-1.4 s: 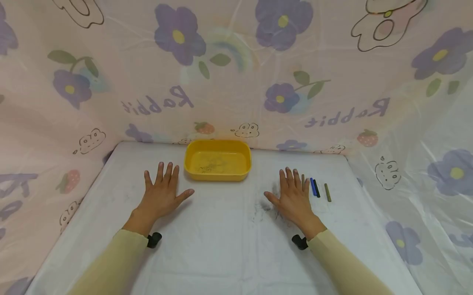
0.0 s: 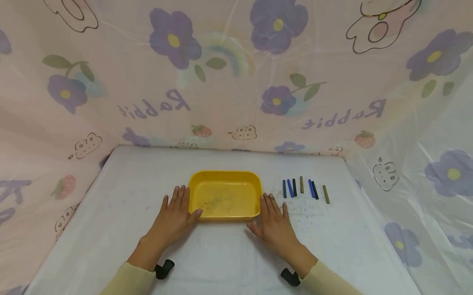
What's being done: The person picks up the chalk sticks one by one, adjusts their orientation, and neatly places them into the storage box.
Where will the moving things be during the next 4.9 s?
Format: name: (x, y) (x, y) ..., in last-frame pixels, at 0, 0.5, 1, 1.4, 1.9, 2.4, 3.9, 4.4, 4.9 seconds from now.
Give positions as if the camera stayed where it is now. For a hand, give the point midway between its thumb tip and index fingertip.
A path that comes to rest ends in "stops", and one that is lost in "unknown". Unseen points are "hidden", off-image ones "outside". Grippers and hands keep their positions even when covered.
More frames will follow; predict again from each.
dark teal-blue chalk stick: (285, 188) (285, 188) (285, 188) (285, 188) (284, 188) (284, 180) (218, 194) (214, 197) (215, 199)
right hand: (257, 210) (258, 212) (266, 207) (292, 188) (288, 188) (288, 181) (219, 199) (218, 200) (217, 202)

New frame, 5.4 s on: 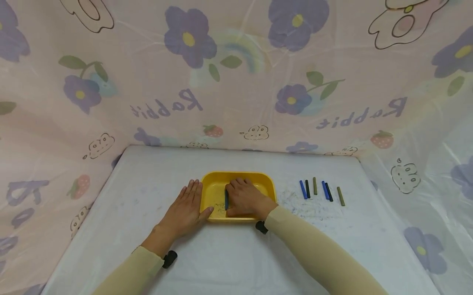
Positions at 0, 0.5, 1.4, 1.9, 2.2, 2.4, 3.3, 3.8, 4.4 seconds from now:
bright blue chalk stick: (303, 189) (303, 189) (303, 189) (303, 188) (303, 185) (304, 180) (261, 181) (239, 196) (235, 199)
right hand: (229, 203) (253, 190) (308, 190) (306, 191) (307, 186) (308, 184) (265, 184) (241, 199) (237, 203)

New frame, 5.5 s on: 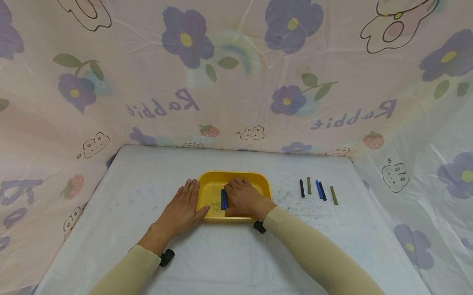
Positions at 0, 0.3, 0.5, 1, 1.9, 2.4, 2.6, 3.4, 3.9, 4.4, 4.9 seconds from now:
black chalk stick: (302, 188) (302, 188) (302, 188) (302, 188) (302, 188) (303, 187) (304, 184) (296, 179) (268, 177) (243, 191) (236, 198)
right hand: (228, 203) (228, 202) (236, 194) (292, 176) (306, 188) (305, 189) (305, 187) (300, 183) (271, 180) (246, 192) (237, 201)

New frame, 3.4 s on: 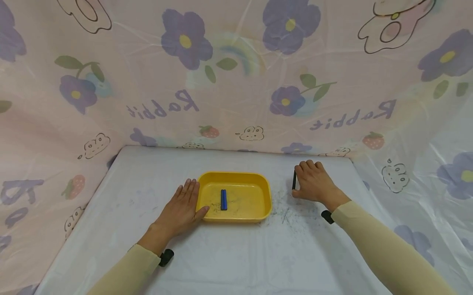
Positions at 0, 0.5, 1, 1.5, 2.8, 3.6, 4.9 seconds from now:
black chalk stick: (294, 179) (267, 177) (242, 190) (235, 197) (228, 200) stops
right hand: (299, 183) (271, 180) (246, 192) (237, 202) (229, 203) (230, 200) (316, 186)

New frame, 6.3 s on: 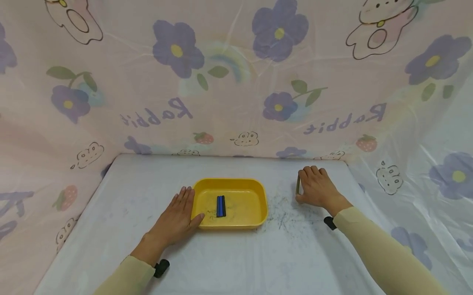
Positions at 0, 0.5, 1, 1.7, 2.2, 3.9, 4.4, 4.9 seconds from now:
olive green chalk stick: (298, 184) (270, 179) (240, 195) (228, 205) stops
right hand: (302, 188) (274, 183) (243, 196) (230, 208) (228, 210) (321, 195) (319, 195) (315, 193)

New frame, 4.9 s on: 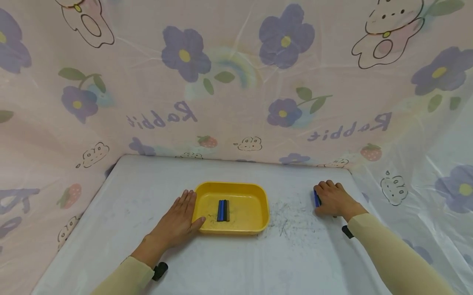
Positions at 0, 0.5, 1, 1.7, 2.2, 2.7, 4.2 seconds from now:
bright blue chalk stick: (316, 198) (300, 193) (286, 188) (253, 190) (238, 205) (235, 209) (231, 210)
right hand: (318, 200) (304, 194) (291, 191) (257, 194) (240, 209) (236, 214) (234, 209)

